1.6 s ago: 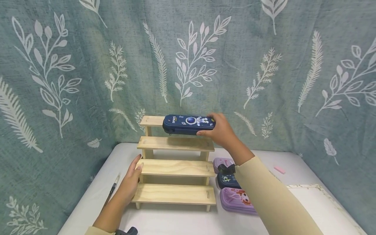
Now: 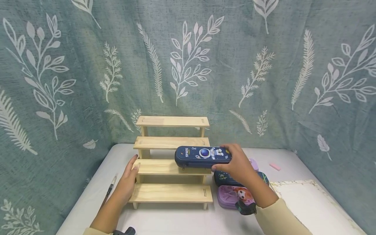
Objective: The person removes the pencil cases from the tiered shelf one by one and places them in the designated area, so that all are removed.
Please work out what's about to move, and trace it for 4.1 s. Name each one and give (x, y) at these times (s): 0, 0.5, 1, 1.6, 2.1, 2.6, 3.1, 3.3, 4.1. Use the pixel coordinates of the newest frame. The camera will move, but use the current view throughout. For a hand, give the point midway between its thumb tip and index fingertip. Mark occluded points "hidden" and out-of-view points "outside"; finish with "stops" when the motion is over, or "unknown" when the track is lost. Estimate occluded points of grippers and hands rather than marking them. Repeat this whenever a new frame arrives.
navy blue astronaut pencil case: (203, 156) (209, 167) (214, 173) (223, 185) (234, 192) (244, 202) (248, 209) (251, 211) (252, 219)
right hand: (219, 155) (225, 165) (229, 171) (238, 183) (248, 191) (259, 201) (264, 209) (266, 209) (267, 214)

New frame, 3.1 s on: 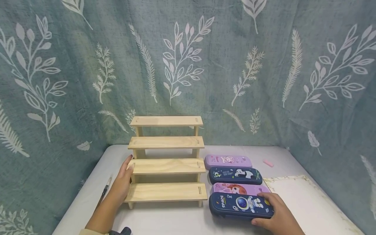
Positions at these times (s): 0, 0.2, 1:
navy blue astronaut pencil case: (241, 206) (245, 207) (246, 215)

